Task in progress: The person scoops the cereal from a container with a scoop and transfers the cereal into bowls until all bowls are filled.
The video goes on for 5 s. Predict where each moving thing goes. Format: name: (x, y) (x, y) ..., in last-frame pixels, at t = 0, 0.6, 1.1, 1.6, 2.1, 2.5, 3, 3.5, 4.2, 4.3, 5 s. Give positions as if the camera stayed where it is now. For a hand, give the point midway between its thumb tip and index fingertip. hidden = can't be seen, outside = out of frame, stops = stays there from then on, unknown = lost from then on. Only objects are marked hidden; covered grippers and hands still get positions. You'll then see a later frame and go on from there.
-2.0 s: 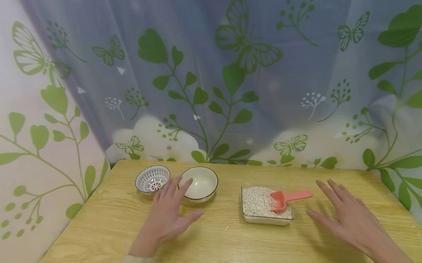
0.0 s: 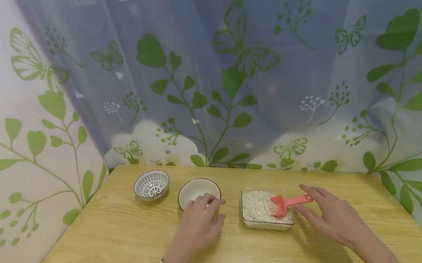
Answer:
left hand: (224, 205) (257, 201) (253, 198) stops
right hand: (292, 193) (291, 195) (289, 197) (289, 197) (293, 201) (292, 202) (294, 204) (290, 204) (292, 204) (292, 204) (296, 205)

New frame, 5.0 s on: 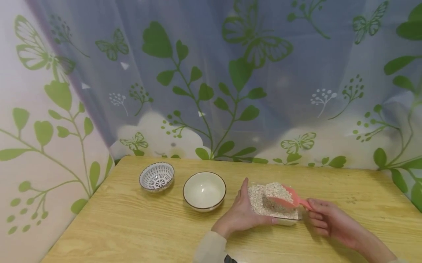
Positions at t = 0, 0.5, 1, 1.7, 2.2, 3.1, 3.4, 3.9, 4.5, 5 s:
pink plastic scoop: (291, 198) (292, 195) (292, 191) (286, 186) (278, 182) (256, 177) (247, 177) (233, 181) (222, 184) (218, 189)
left hand: (258, 192) (259, 188) (232, 174) (205, 182) (203, 185) stops
right hand: (303, 201) (303, 198) (304, 195) (298, 189) (293, 184) (270, 179) (262, 178) (250, 181) (236, 183) (229, 190)

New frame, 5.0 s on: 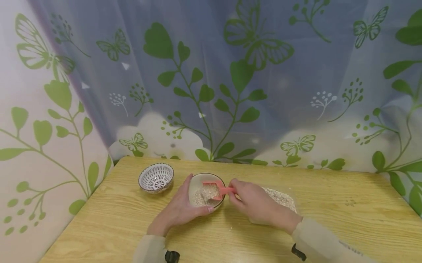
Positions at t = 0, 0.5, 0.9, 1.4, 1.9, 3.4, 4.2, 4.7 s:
pink plastic scoop: (218, 191) (216, 187) (219, 185) (226, 184) (243, 179) (275, 199) (297, 198) (297, 201)
left hand: (202, 187) (202, 187) (203, 187) (202, 187) (203, 185) (254, 195) (262, 195) (260, 194)
right hand: (229, 192) (232, 193) (231, 190) (240, 186) (258, 183) (290, 199) (309, 193) (308, 192)

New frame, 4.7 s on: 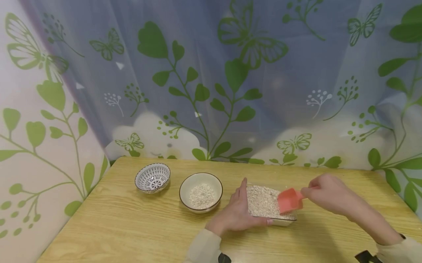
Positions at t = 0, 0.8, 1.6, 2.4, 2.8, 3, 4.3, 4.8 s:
pink plastic scoop: (293, 199) (288, 199) (287, 199) (285, 201) (285, 201) (285, 202) (283, 204) (281, 203)
right hand: (304, 191) (296, 193) (295, 193) (293, 197) (295, 198) (298, 197) (296, 201) (292, 201)

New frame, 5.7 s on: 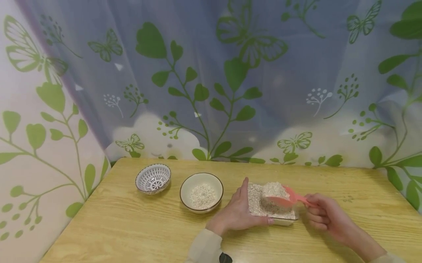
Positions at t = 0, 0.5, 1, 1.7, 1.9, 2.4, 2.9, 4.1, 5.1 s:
pink plastic scoop: (288, 197) (292, 192) (291, 192) (291, 190) (292, 189) (290, 186) (286, 178) (253, 175) (218, 190)
right hand: (304, 198) (304, 195) (304, 195) (306, 193) (306, 192) (307, 190) (302, 182) (270, 180) (231, 191)

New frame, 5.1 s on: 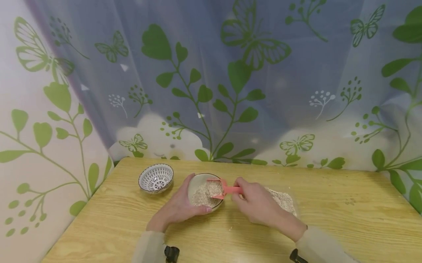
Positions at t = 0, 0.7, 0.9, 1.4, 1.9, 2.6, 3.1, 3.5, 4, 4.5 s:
pink plastic scoop: (221, 190) (216, 185) (217, 184) (228, 183) (233, 184) (261, 189) (271, 201) (277, 204) (288, 203) (297, 200)
left hand: (203, 187) (202, 187) (203, 187) (202, 187) (202, 187) (210, 182) (215, 180) (234, 184) (259, 193) (258, 194)
right hand: (233, 191) (231, 194) (233, 193) (241, 188) (248, 186) (279, 190) (286, 197) (293, 202) (305, 201) (306, 194)

